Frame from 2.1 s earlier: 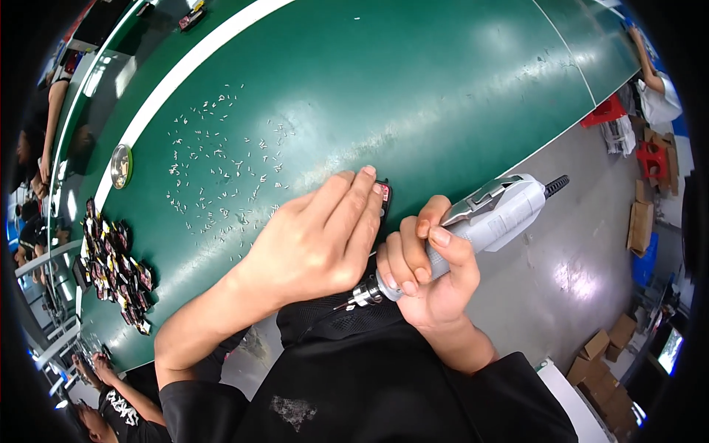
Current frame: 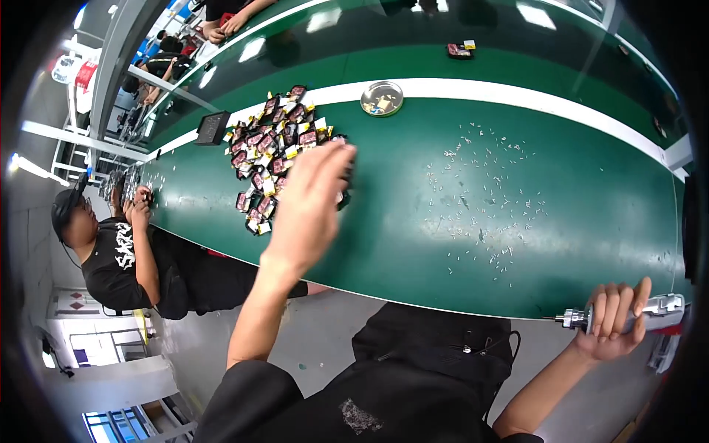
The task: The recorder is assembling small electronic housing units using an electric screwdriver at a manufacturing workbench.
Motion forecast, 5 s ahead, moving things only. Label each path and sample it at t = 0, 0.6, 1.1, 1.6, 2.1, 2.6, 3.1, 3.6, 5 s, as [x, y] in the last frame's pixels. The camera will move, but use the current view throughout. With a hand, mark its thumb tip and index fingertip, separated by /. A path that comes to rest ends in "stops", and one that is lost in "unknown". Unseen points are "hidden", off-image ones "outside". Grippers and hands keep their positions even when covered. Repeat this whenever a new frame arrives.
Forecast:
silver electric screwdriver: [626, 316] [604, 305] [602, 303] [600, 308] [592, 335] [590, 335] [589, 334] [595, 320] [596, 333]
small black electronic housing unit: [460, 50] [460, 50] [460, 50] [460, 50] [460, 50] [460, 50] [460, 50] [460, 50] [580, 264]
tiny silver screw: hidden hidden hidden [445, 219] [499, 315] [501, 324] [505, 327] [510, 310] [516, 338]
left hand: [364, 201]/[385, 173] [415, 170]/[423, 157] [413, 155]/[423, 147] [442, 214]/[438, 214] [496, 303]/[494, 327] [502, 309]/[492, 338] [506, 311]/[493, 338] [498, 274]/[505, 281] [532, 273]/[566, 265]
right hand: [640, 328]/[638, 319] [618, 292]/[612, 292] [618, 293]/[612, 292] [619, 294]/[613, 295] [639, 330]/[635, 320] [637, 331]/[632, 318] [633, 335]/[629, 319] [637, 310]/[633, 300] [604, 326]/[598, 326]

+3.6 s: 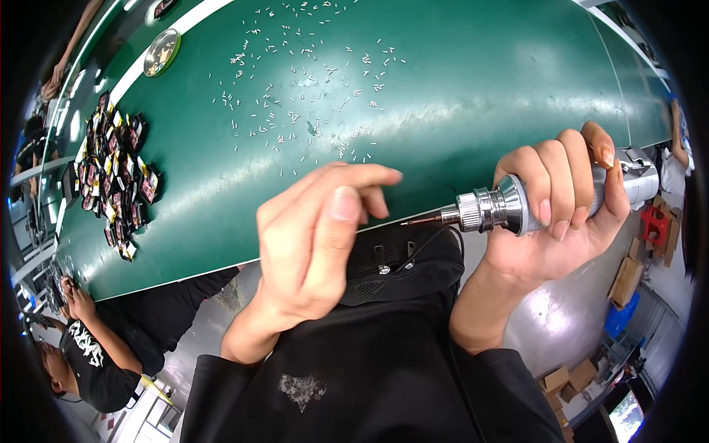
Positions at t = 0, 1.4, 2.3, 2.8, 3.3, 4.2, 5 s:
silver electric screwdriver: [554, 199] [558, 208] [542, 218] [547, 215] [607, 205] [595, 167] [593, 174]
small black electronic housing unit: [164, 7] [494, 120] [519, 164] [528, 163] [516, 167] [504, 169] hidden
tiny silver screw: [404, 224] [440, 252] hidden hidden [528, 210] hidden hidden
left hand: [348, 185]/[379, 185] [429, 154]/[475, 127] [455, 192]/[490, 161] [461, 195]/[491, 164] [447, 198]/[479, 167] [446, 203]/[479, 171] [142, 177]/[131, 137]
right hand: [622, 174]/[610, 159] [567, 195]/[557, 197] [517, 205]/[508, 204] [521, 207]/[513, 205] [642, 206]/[626, 198] [630, 147]/[612, 156] [615, 165]/[604, 161]

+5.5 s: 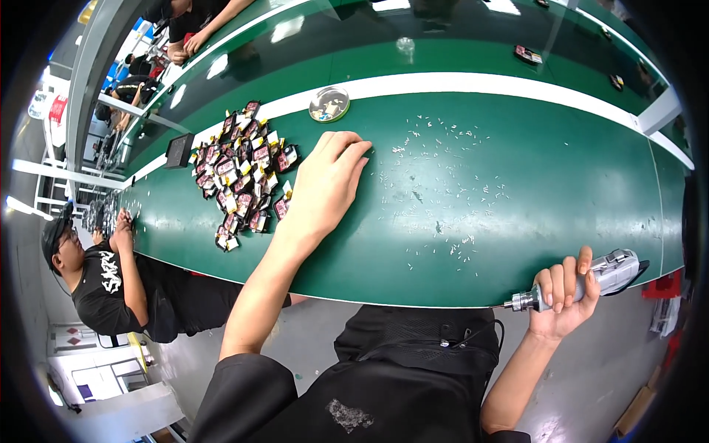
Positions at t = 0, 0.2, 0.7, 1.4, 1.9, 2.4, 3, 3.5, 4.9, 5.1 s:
silver electric screwdriver: [579, 284] [578, 283] [577, 285] [576, 308] [572, 321] [574, 325] [581, 287] [582, 283] [598, 319] [612, 305]
small black electronic housing unit: [527, 54] [527, 54] [527, 54] [527, 54] [527, 54] [527, 54] [527, 54] [475, 46] [558, 279] [555, 279]
tiny silver screw: hidden hidden hidden [472, 297] [476, 310] [484, 311] [498, 286] [498, 288] [531, 317] [552, 291]
left hand: [361, 163]/[365, 148] [365, 160]/[369, 151] [407, 210]/[412, 206] [461, 293]/[468, 288] [475, 304]/[480, 313] [479, 306]/[476, 308] [452, 131]/[442, 144] [459, 58]/[455, 37] [498, 298]/[526, 276] [495, 293]/[526, 275]
right hand: [591, 270]/[585, 271] [591, 273]/[584, 274] [590, 273]/[583, 272] [612, 290]/[605, 286] [623, 316]/[617, 306] [615, 322]/[609, 308] [598, 272]/[594, 272] [590, 269]/[584, 268] [612, 316]/[605, 311] [640, 301]/[632, 292]

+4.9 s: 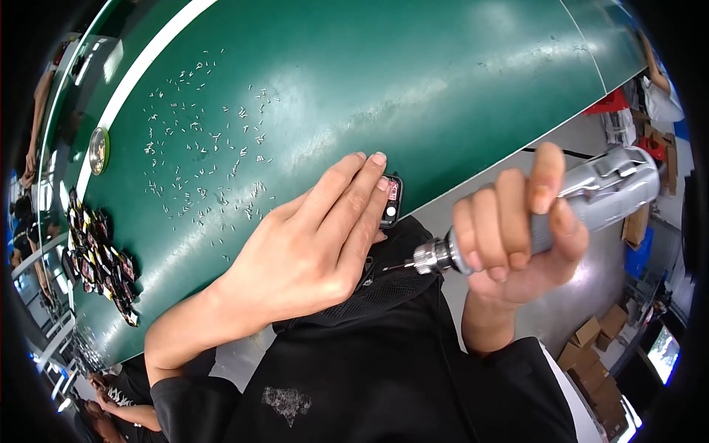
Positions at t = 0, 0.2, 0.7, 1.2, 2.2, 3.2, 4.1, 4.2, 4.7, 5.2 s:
silver electric screwdriver: [537, 221] [558, 191] [523, 162] [509, 186] [466, 167] [457, 166] [465, 171] [458, 180] [476, 275] [478, 264]
tiny silver screw: [387, 269] [410, 208] [393, 188] hidden hidden hidden hidden hidden hidden hidden
left hand: [360, 228]/[377, 184] [351, 223]/[376, 183] [350, 223]/[376, 187] [354, 222]/[374, 186] [85, 249]/[70, 242] [83, 283]/[70, 274] [161, 226]/[157, 230] [224, 248]/[220, 253] [295, 285]/[307, 286] [291, 282]/[315, 294]
right hand: [565, 206]/[545, 204] [621, 172]/[597, 159] [594, 134]/[559, 127] [548, 153]/[514, 164] [474, 139]/[465, 143] [482, 141]/[465, 147] [490, 142]/[471, 148] [501, 141]/[481, 146] [592, 278]/[574, 246] [596, 258]/[574, 236]

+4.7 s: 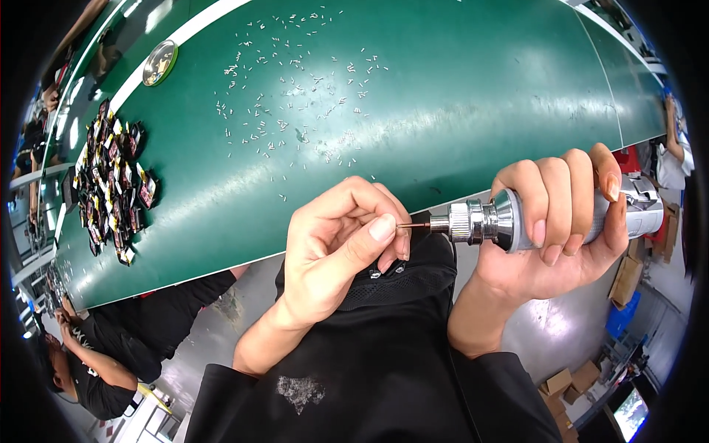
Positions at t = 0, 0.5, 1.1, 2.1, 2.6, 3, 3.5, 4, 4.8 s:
silver electric screwdriver: [554, 216] [551, 213] [553, 215] [534, 153] [540, 153] [538, 188] [510, 212] [562, 214] [577, 150]
small black electronic housing unit: hidden hidden hidden hidden hidden [469, 122] [460, 151] [454, 179] [460, 192]
tiny silver screw: [399, 226] [402, 230] [413, 219] [410, 189] [417, 195] [425, 236] [391, 260] [454, 245] hidden
left hand: [386, 221]/[392, 227] [387, 214]/[399, 235] [402, 214]/[401, 225] outside outside [417, 137]/[459, 104] [436, 155]/[458, 137] [431, 190]/[457, 158] [423, 191]/[449, 163]
right hand: [625, 212]/[614, 191] [625, 205]/[612, 190] [620, 210]/[608, 194] [544, 134]/[536, 136] [540, 136]/[533, 138] [546, 170]/[537, 172] [497, 204]/[487, 203] [572, 220]/[558, 208] [617, 141]/[601, 129]

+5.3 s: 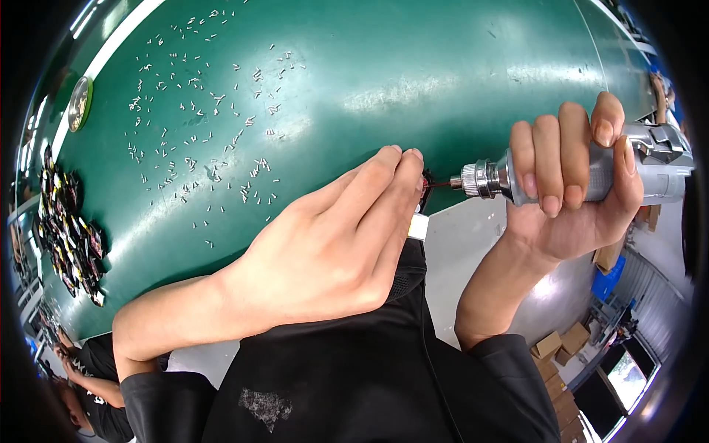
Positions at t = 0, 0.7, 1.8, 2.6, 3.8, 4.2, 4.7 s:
silver electric screwdriver: [576, 174] [573, 200] [518, 165] [509, 172] [523, 300] [548, 213] [511, 160]
tiny silver screw: hidden hidden hidden hidden [337, 272] [348, 237] [336, 220]
left hand: [365, 216]/[405, 179] [369, 216]/[407, 180] [66, 251]/[49, 232] [123, 146]/[118, 144] [322, 265]/[316, 271] [178, 191]/[182, 182] unknown
right hand: [629, 152]/[611, 144] [632, 190]/[601, 181] [545, 139]/[527, 140] [537, 141]/[522, 145] [620, 295]/[610, 274] [610, 182]/[600, 178] [527, 133]/[514, 133]

